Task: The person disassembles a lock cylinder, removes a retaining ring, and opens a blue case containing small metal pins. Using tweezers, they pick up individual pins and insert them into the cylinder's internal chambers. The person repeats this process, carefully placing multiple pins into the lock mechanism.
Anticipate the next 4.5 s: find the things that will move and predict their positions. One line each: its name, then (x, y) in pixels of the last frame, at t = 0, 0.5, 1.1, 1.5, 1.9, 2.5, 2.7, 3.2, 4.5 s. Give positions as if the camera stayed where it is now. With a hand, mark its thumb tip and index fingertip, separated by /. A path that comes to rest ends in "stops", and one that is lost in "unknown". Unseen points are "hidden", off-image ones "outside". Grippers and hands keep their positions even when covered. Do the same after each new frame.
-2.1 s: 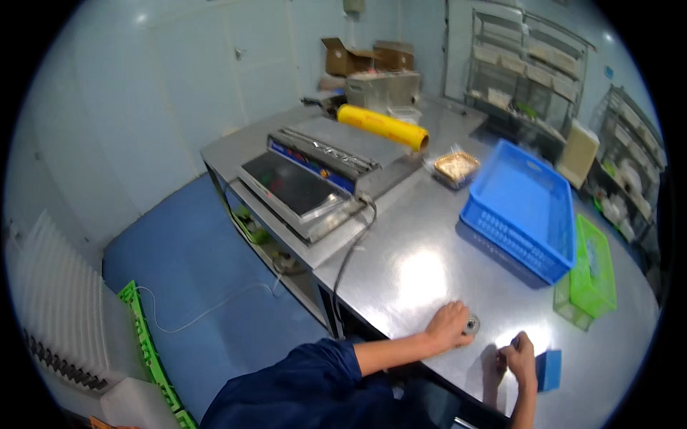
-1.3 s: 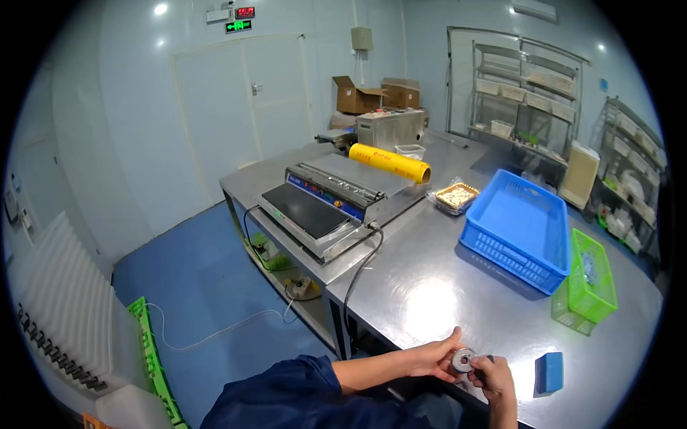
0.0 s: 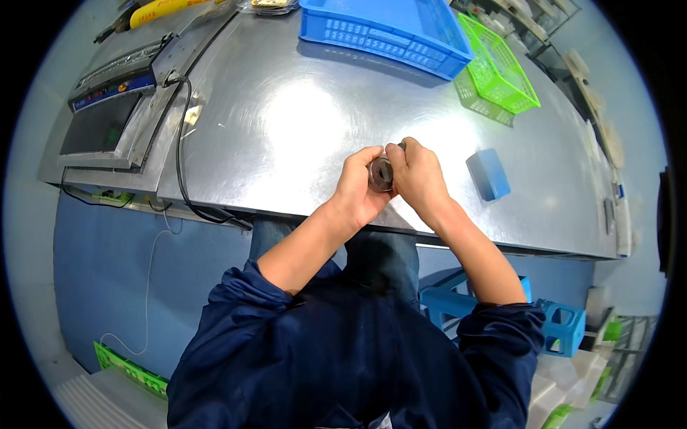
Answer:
round metal cylinder: (381, 175) (385, 197) (385, 194) (374, 170) (373, 173) (375, 185) (367, 186) (369, 175) (373, 178)
flat three-pronged metal key: (400, 148) (405, 177) (403, 167) (403, 160) (395, 158) (392, 160) (391, 161) (388, 162) (389, 166)
silver retaining ring: (382, 174) (385, 196) (386, 193) (374, 169) (373, 171) (375, 181) (367, 185) (371, 173) (374, 177)
left hand: (376, 147)/(396, 159) (387, 173)/(391, 193) (395, 169)/(393, 189) (359, 142)/(385, 149) (360, 149)/(382, 154) (375, 158)/(391, 163) (374, 147)/(396, 157) (353, 142)/(381, 142) (364, 146)/(385, 145)
right hand: (391, 146)/(399, 162) (391, 181)/(401, 180) (393, 207)/(407, 202) (395, 160)/(397, 171) (384, 158)/(386, 172) (382, 193)/(381, 184) (390, 190)/(385, 184) (384, 168)/(397, 180) (389, 171)/(393, 178)

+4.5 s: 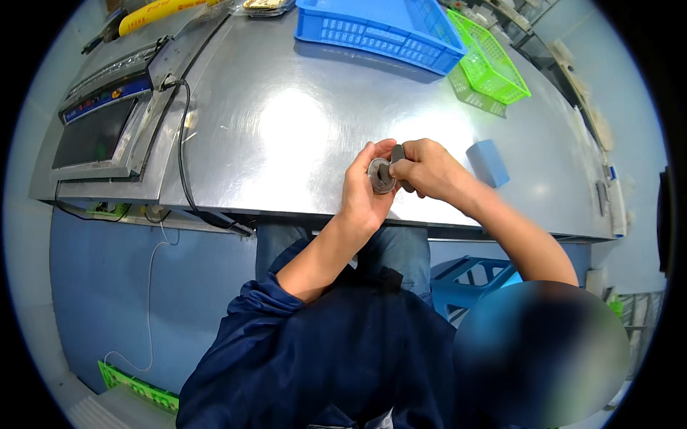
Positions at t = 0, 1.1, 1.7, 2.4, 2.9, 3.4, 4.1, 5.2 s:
flat three-pronged metal key: (397, 163) hidden (398, 165) (401, 156) (390, 161) (401, 145) hidden hidden
silver retaining ring: (382, 175) (378, 173) (376, 167) (373, 165) (377, 168) (373, 164) (375, 164) (415, 165)
left hand: (370, 145)/(391, 143) (369, 144)/(390, 145) (363, 138)/(386, 137) (358, 139)/(380, 134) (361, 142)/(384, 138) (358, 140)/(379, 135) (359, 137)/(384, 134) (371, 143)/(395, 138)
right hand: (399, 168)/(402, 175) (404, 182)/(395, 171) (401, 164)/(402, 175) (406, 166)/(409, 167) (399, 169)/(403, 172) (408, 157)/(416, 157) (406, 171)/(395, 162) (395, 161)/(391, 151)

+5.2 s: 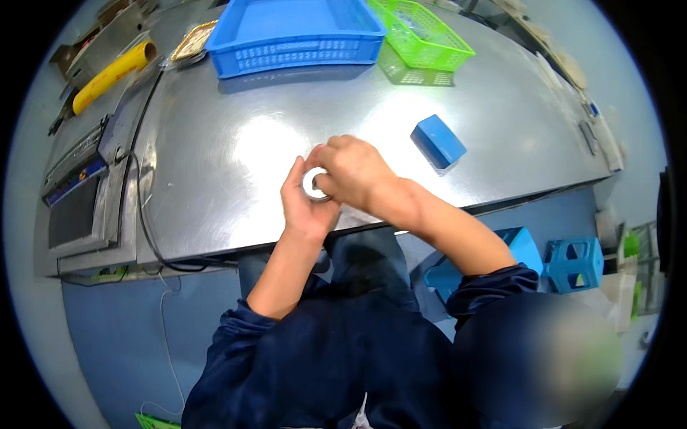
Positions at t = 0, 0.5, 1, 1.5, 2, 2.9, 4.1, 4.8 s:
round metal cylinder: (316, 184) (322, 181) (310, 176) (257, 177) (253, 155) (225, 170) (250, 169) (249, 170)
silver retaining ring: (316, 183) (486, 109) hidden hidden hidden (466, 144) stops
metal tweezers: hidden hidden hidden hidden (100, 183) (225, 207) (258, 164) (258, 158)
left hand: (302, 162)/(324, 149) (303, 155)/(327, 145) (282, 153)/(313, 136) (227, 166)/(260, 139) (99, 195)/(96, 188) (223, 199)/(227, 201) (264, 186)/(247, 158) (265, 185)/(250, 159)
right hand: (323, 175)/(317, 166) (493, 109)/(491, 111) (435, 120)/(446, 103) (260, 190)/(248, 145) (255, 166)/(257, 128) (231, 216)/(228, 198) (263, 166)/(272, 158) (263, 152)/(276, 146)

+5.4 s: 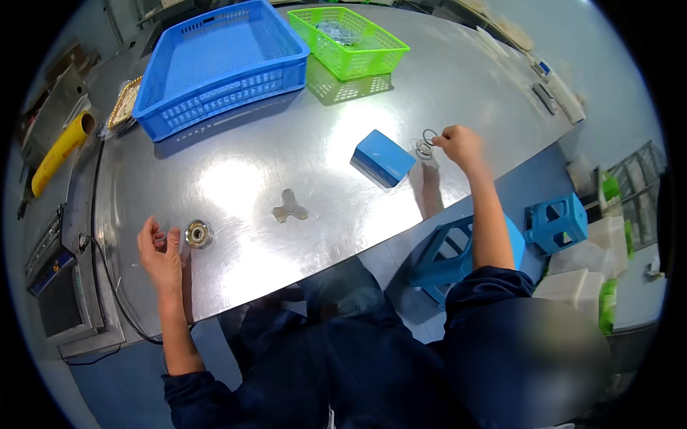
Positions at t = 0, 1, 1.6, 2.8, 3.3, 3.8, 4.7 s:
small blue hinged case: (384, 158) (358, 166) (265, 222) (283, 208) (262, 222) (255, 229) (245, 240)
metal tweezers: hidden (366, 154) (262, 234) (278, 232) (272, 242) (277, 249) (273, 242)
left hand: (175, 227)/(154, 218) (303, 186)/(341, 182) (237, 221)/(295, 199) (263, 202)/(314, 190) (248, 208)/(299, 186) (243, 221)/(297, 195) (228, 230)/(280, 203)
right hand: (434, 140)/(444, 143) (359, 175)/(379, 145) (276, 244)/(286, 236) (290, 231)/(295, 225) (288, 238)/(292, 234) (289, 246)/(291, 241) (280, 240)/(288, 229)

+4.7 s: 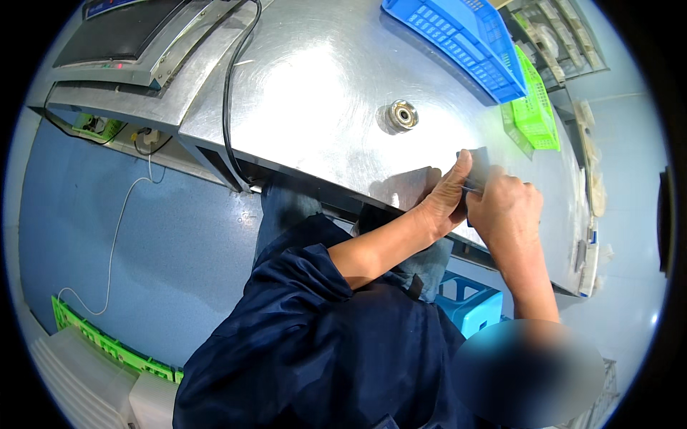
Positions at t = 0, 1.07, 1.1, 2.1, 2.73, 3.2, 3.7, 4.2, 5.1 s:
flat three-pronged metal key: (474, 175) (474, 175) (474, 175) (474, 175) (474, 175) (485, 203) (508, 195) (524, 190) (524, 190)
small blue hinged case: (477, 169) (468, 189) (468, 189) (468, 132) (469, 138) (489, 139) (489, 139) (475, 143) (457, 168)
metal tweezers: (470, 187) (496, 238) (495, 239) (514, 151) (506, 159) hidden hidden hidden hidden
left hand: (463, 147)/(491, 168) (444, 139)/(482, 161) (445, 140)/(481, 162) (465, 85)/(466, 105) (485, 151)/(476, 119) (453, 242)/(469, 212) (472, 219)/(492, 195) (445, 168)/(453, 161) (548, 338)/(548, 337)
right hand: (481, 191)/(494, 190) (507, 203)/(498, 200) (506, 204)/(497, 201) (501, 148)/(495, 151) (499, 157)/(495, 166) (470, 211)/(478, 201) (514, 207)/(518, 202) (472, 201)/(482, 177) (476, 225)/(488, 208)

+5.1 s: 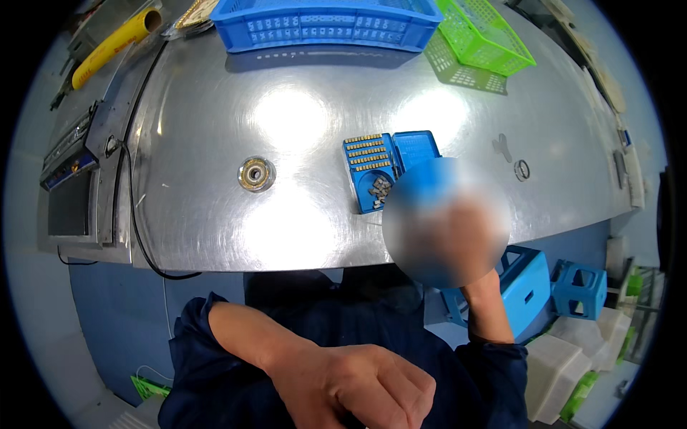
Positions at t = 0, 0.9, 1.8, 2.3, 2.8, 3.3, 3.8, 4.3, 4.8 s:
metal tweezers: hidden (406, 158) (388, 193) (390, 175) (390, 170) (388, 173) (382, 175) (374, 175) (372, 175)
left hand: outside (408, 298)/(410, 294) (400, 300)/(399, 295) (395, 299)/(394, 293) (398, 298)/(397, 291) (394, 300)/(394, 294) (394, 302)/(394, 297) stops
right hand: (436, 226)/(443, 202) (415, 179)/(418, 172) (395, 215)/(403, 203) (401, 194)/(406, 198) (402, 186)/(406, 192) (397, 189)/(407, 200) (394, 192)/(403, 203) (386, 192)/(392, 196) (384, 189)/(389, 195)

